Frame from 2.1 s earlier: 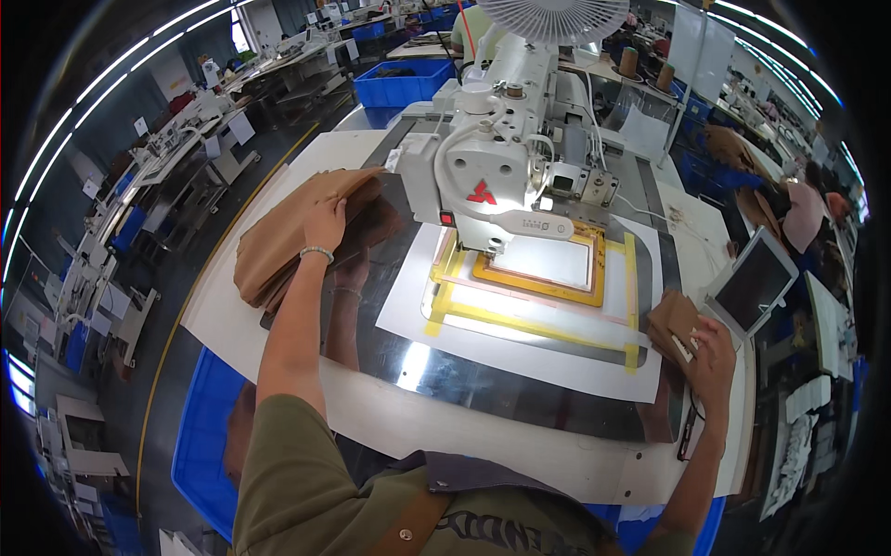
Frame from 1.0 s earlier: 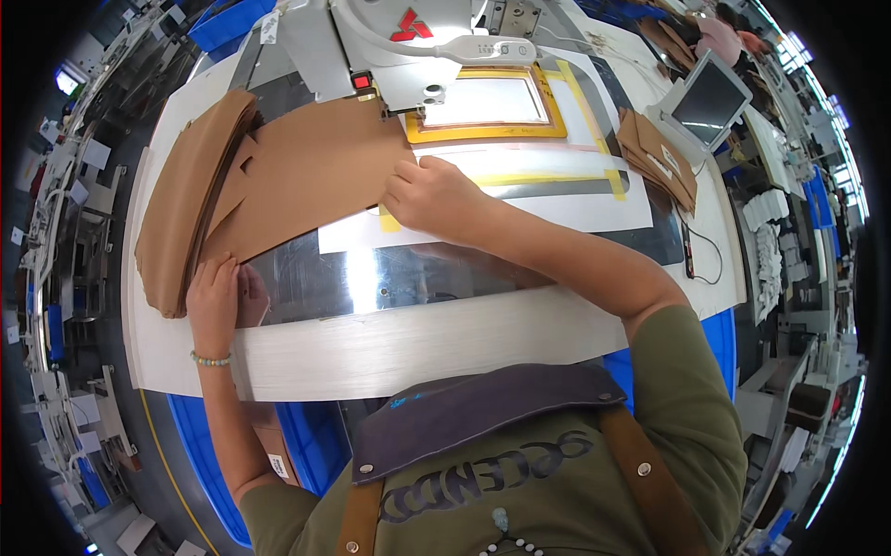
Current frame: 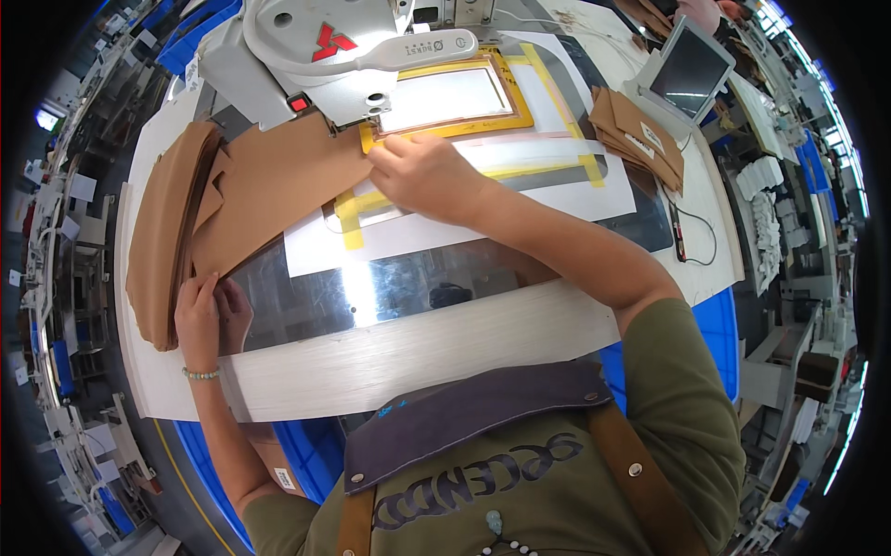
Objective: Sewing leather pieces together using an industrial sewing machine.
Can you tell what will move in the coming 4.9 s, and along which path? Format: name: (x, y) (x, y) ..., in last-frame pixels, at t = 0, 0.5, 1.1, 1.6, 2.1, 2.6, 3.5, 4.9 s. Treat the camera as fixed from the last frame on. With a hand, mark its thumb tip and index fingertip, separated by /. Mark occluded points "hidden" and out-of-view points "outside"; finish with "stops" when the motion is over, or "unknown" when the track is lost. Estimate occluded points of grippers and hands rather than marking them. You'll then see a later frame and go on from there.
large brown leather panel: (281, 183) (442, 98) (458, 97) (453, 97) (440, 96) (430, 101) (479, 109) (479, 109)
small leather pocket piece with label: (640, 136) (640, 136) (640, 136) (640, 136) (640, 136) (640, 136) (648, 134) (423, 102)
left hand: (209, 291)/(212, 274) (314, 175)/(330, 151) (341, 194)/(344, 159) (339, 196)/(339, 161) (324, 183)/(319, 147) (336, 196)/(331, 163) (324, 196)/(328, 164) (334, 140)/(333, 126)
right hand: (394, 177)/(399, 180) (555, 130)/(555, 130) (546, 161)/(553, 126) (547, 157)/(547, 123) (562, 155)/(556, 126) (561, 157)/(555, 126) (655, 121)/(656, 113) (421, 89)/(419, 90)

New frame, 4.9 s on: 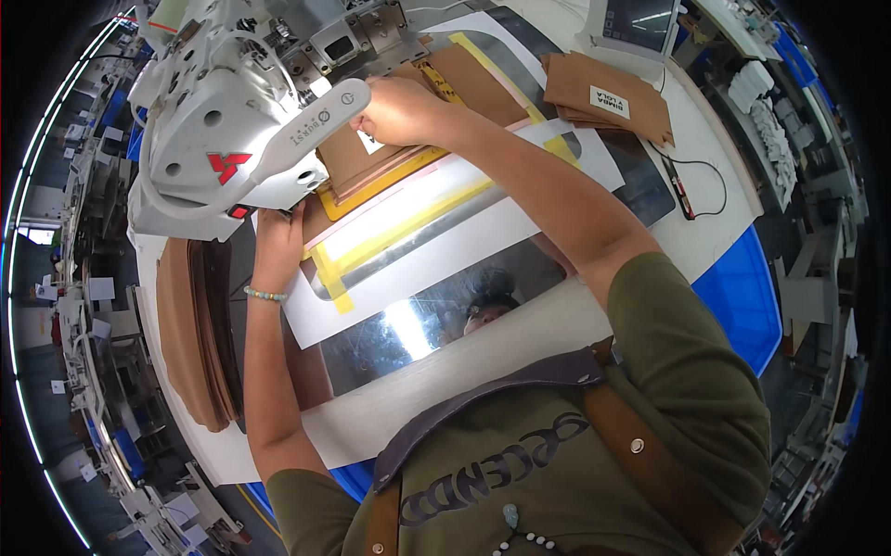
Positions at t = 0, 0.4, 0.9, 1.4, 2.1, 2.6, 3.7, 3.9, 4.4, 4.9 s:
large brown leather panel: (397, 150) (397, 150) (397, 150) (397, 150) (397, 150) (397, 150) (397, 150) (397, 150) (416, 189) (409, 188)
small leather pocket piece with label: (365, 143) (360, 148) (356, 152) (359, 153) (379, 136) (384, 135) (395, 179) (394, 185) (411, 186) (410, 186)
left hand: (300, 205)/(296, 190) (286, 198)/(282, 183) (305, 185)/(315, 160) (314, 172)/(320, 150) (309, 162)/(307, 131) (303, 155)/(305, 131) (279, 227)/(286, 216) (281, 240)/(293, 225) (370, 237)/(377, 204) (378, 233)/(373, 196)
right hand: (362, 126)/(361, 127) (371, 128)/(362, 137) (366, 132)/(362, 139) (369, 134)/(362, 140) (370, 168)/(345, 183) (370, 173)/(348, 182) (370, 184)/(354, 192) (369, 196)/(359, 202) (482, 153)/(461, 143) (481, 158)/(450, 139)

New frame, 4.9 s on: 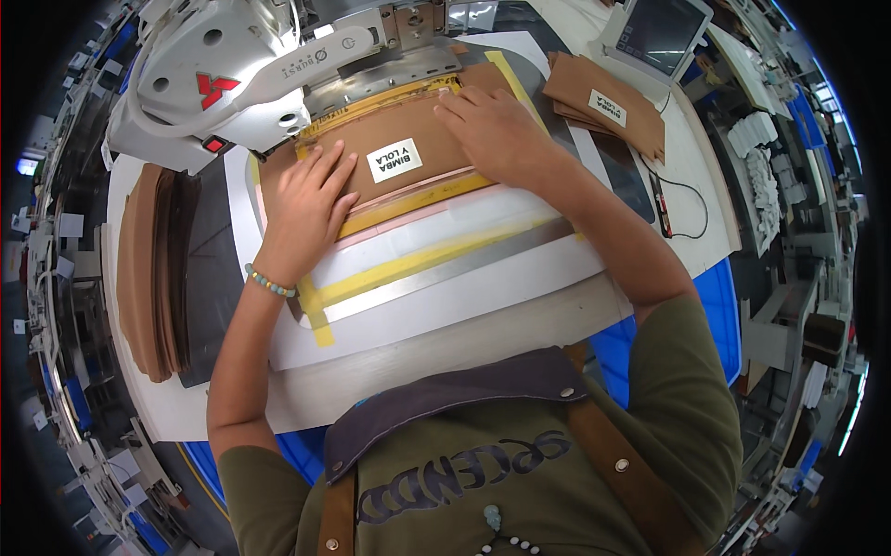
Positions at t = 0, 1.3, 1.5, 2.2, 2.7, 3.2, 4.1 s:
large brown leather panel: (393, 150) (338, 168) (327, 173) (292, 195) (286, 193) (283, 194) (276, 166)
small leather pocket piece with label: (393, 154) (330, 176) (318, 180) (276, 208) (269, 208) (264, 208) (261, 177)
left hand: (351, 195)/(354, 156) (367, 193)/(366, 157) (363, 193)/(360, 157) (328, 187)/(324, 160) (287, 228)/(295, 199) (316, 246)/(328, 211) (315, 204)/(326, 174)
right hand: (471, 139)/(443, 115) (414, 144)/(390, 130) (400, 148)/(375, 134) (451, 146)/(432, 138) (370, 187)/(335, 185) (364, 221)/(326, 213) (416, 164)/(376, 154)

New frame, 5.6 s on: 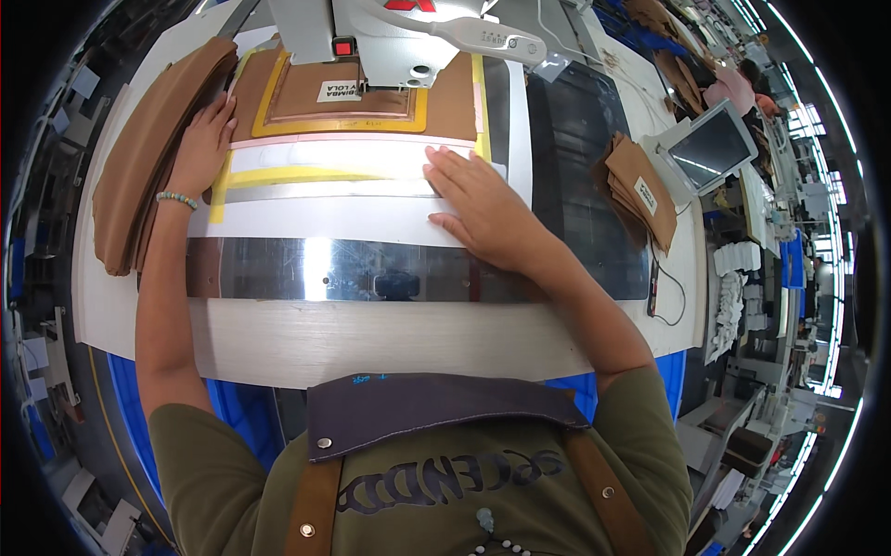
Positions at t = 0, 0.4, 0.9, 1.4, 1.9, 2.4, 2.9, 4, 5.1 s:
large brown leather panel: (341, 92) (406, 94) (460, 92) (379, 92) (162, 172) (179, 408) (197, 399) hidden hidden
small leather pocket piece with label: (340, 90) (340, 90) (469, 93) (379, 81) (153, 168) (188, 414) (203, 418) hidden hidden
thin white backing sheet: (345, 157) (345, 157) (444, 169) (455, 161) (461, 155) (451, 150) (453, 151) (453, 155) (468, 150)
left hand: (232, 122)/(234, 99) (290, 110)/(292, 87) (342, 98)/(339, 94) (252, 78)/(246, 76) (74, 227)/(56, 200) (194, 468)/(173, 461) (204, 422)/(186, 420) (379, 160)/(373, 119) unknown
right hand: (436, 216)/(433, 168) (430, 190)/(427, 157) (461, 173)/(470, 164) (461, 156)/(466, 148) (484, 151)/(482, 141) (484, 146)/(482, 135) (486, 146)/(483, 136) (427, 109)/(423, 105) (524, 128)/(520, 127)

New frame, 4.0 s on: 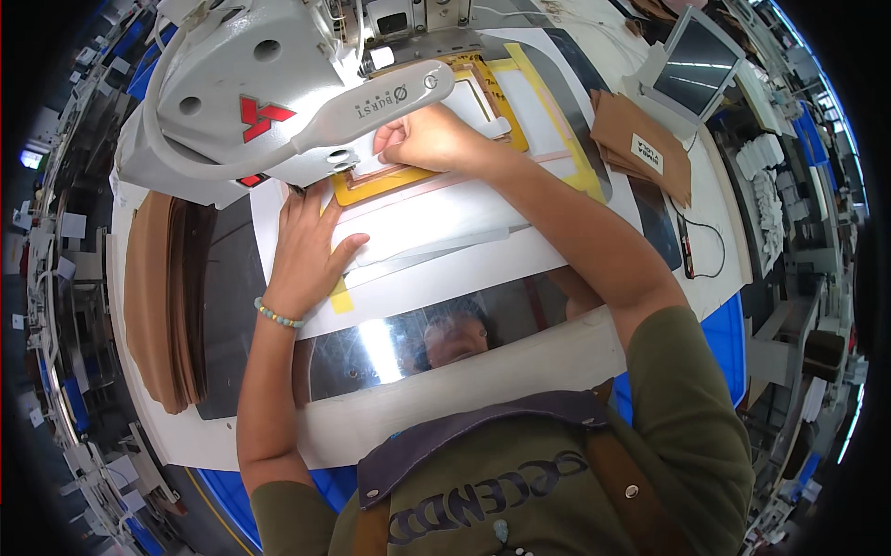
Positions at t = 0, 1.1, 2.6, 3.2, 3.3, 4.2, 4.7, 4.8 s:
large brown leather panel: hidden hidden (149, 309) (138, 303) (140, 299) (193, 279) (226, 282) (231, 277)
thin white backing sheet: (432, 195) (441, 184) (436, 193) (427, 183) (425, 182) (433, 216) stops
right hand: (385, 160)/(380, 156) (492, 134)/(487, 134) (491, 121)/(469, 116) (493, 123)/(478, 124) (491, 124)/(477, 125) (394, 248)/(377, 233) (295, 290)/(292, 240) (282, 272)/(285, 215)

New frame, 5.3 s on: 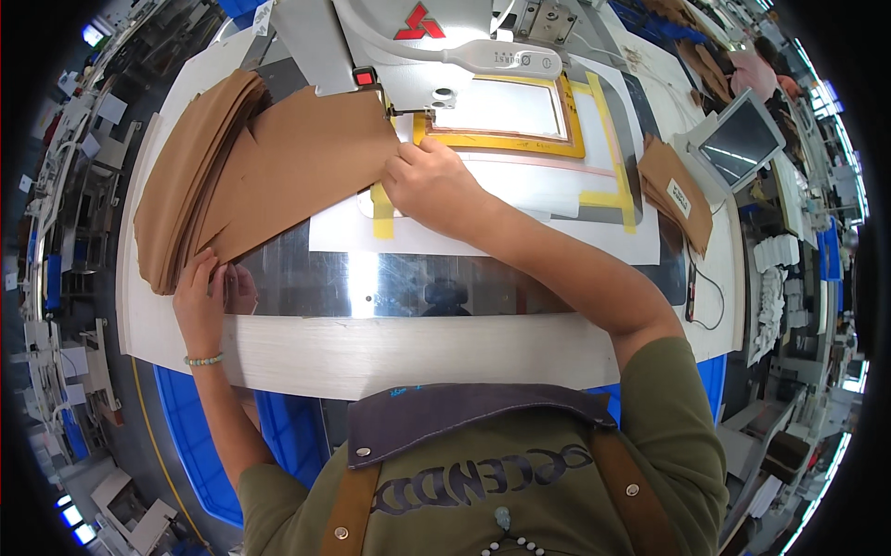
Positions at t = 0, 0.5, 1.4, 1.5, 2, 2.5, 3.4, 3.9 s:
large brown leather panel: (299, 167) (326, 158) (496, 106) (495, 106) (497, 105) (502, 109) stops
left hand: (218, 270)/(213, 257) (222, 255)/(230, 233) (366, 141)/(378, 120) (375, 133)/(383, 117) (355, 121)/(355, 100) (361, 187)/(377, 146) (369, 178)/(378, 141) (361, 183)/(375, 150)
right hand: (402, 184)/(401, 185) (443, 176)/(450, 182) (591, 177)/(590, 153) (588, 179)/(589, 151) (589, 181)/(589, 152) (587, 191)/(594, 158) (590, 191)/(600, 161) (587, 196)/(599, 166)

